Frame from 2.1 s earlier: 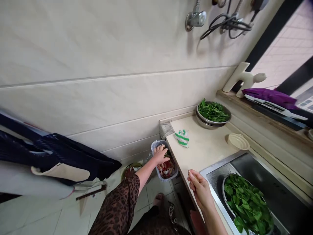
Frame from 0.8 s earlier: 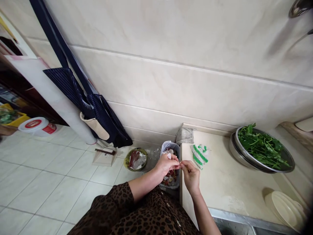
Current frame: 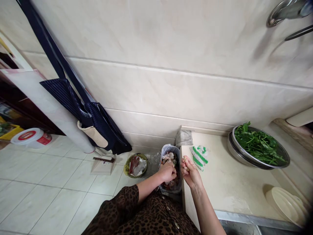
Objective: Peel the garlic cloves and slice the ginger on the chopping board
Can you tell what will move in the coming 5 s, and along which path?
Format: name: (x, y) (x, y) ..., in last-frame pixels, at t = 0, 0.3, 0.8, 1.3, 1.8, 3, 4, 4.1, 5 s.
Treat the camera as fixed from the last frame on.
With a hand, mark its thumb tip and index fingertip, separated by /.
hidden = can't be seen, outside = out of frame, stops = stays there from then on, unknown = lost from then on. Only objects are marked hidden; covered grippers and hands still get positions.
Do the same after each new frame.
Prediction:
small pale garlic clove: (184, 159) (184, 163) (179, 164) (177, 161) (177, 163) (182, 163) (186, 162) (186, 162) (183, 165)
left hand: (177, 176)/(176, 175) (177, 168)/(179, 171) (180, 163)/(176, 161) (177, 162)/(174, 161) (177, 163)/(174, 161) (180, 162)/(176, 169) (177, 171)/(174, 175) (177, 175)/(173, 175) (182, 164)/(180, 162)
right hand: (185, 160)/(184, 159) (185, 162)/(183, 162) (181, 164)/(177, 164) (179, 164)/(176, 160) (177, 164)/(175, 161) (182, 165)/(183, 164) (189, 160)/(188, 161) (189, 162)/(188, 161) (183, 166)/(182, 164)

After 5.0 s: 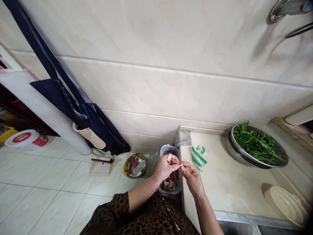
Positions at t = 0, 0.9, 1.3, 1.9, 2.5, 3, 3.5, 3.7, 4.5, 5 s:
left hand: (181, 165)/(179, 164) (178, 166)/(178, 163) (182, 166)/(181, 164) (179, 166)/(177, 164) (181, 166)/(182, 166) (180, 167)/(179, 170) (181, 168)/(180, 170) (180, 168)/(180, 169) (174, 165)/(178, 166) (184, 165)/(180, 164)

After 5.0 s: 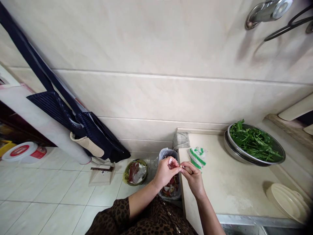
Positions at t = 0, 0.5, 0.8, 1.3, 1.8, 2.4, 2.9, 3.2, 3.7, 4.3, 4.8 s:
right hand: (181, 169)/(181, 168) (179, 170)/(180, 169) (178, 171)/(179, 171) (186, 170)/(186, 168) (183, 172)/(182, 170) (181, 171)/(180, 171) (185, 169)/(184, 167) (186, 167)/(186, 167) (171, 181)/(164, 167) (171, 178)/(169, 170) (177, 176)/(174, 166)

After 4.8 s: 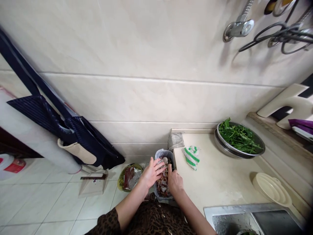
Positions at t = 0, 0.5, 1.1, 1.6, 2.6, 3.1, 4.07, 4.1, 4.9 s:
left hand: (152, 158)/(161, 159) (148, 156)/(158, 156) (154, 158)/(167, 162) (170, 174)/(169, 165) (171, 168)/(169, 164) (170, 168)/(169, 167) (171, 171)/(170, 168) (171, 171)/(170, 168) (170, 171)/(168, 165)

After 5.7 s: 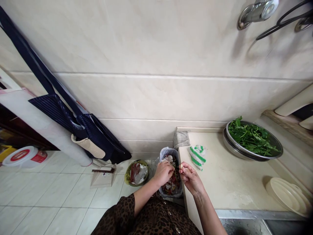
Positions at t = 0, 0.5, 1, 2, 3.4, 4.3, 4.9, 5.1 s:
small pale garlic clove: (181, 168) (174, 168) (174, 164) hidden hidden hidden hidden hidden
left hand: (172, 171)/(175, 171) (171, 158)/(175, 164) (175, 170)/(177, 169) (176, 170)/(175, 176) (179, 173)/(179, 165) (177, 168)/(177, 169) (178, 169)/(174, 165) (177, 169)/(171, 166)
right hand: (184, 169)/(183, 166) (174, 169)/(175, 171) (175, 163)/(174, 164) (180, 169)/(179, 163) (178, 167)/(177, 167) (180, 166)/(179, 168) (179, 168)/(176, 168) (178, 169)/(174, 168)

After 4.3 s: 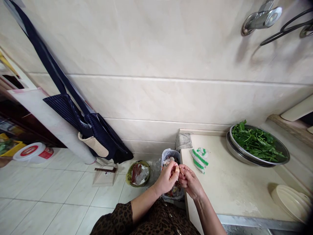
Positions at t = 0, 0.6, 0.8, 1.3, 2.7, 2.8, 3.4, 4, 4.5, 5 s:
plump garlic clove: (178, 169) (179, 168) (178, 169) (176, 172) (177, 171) (177, 171) (183, 165) (176, 167) stops
left hand: (179, 170)/(179, 171) (180, 171)/(176, 166) (179, 171)/(174, 167) (176, 175)/(173, 170) (179, 171)/(176, 180) (179, 171)/(175, 179) (180, 172)/(175, 180) (177, 169)/(173, 175) (179, 171)/(177, 175) (179, 170)/(174, 173)
right hand: (182, 167)/(181, 170) (181, 169)/(178, 170) (180, 171)/(176, 170) (179, 172)/(174, 174) (178, 170)/(175, 175) (178, 171)/(175, 175) (185, 165)/(184, 161) (179, 171)/(175, 165) (180, 170)/(178, 165) (179, 170)/(175, 165)

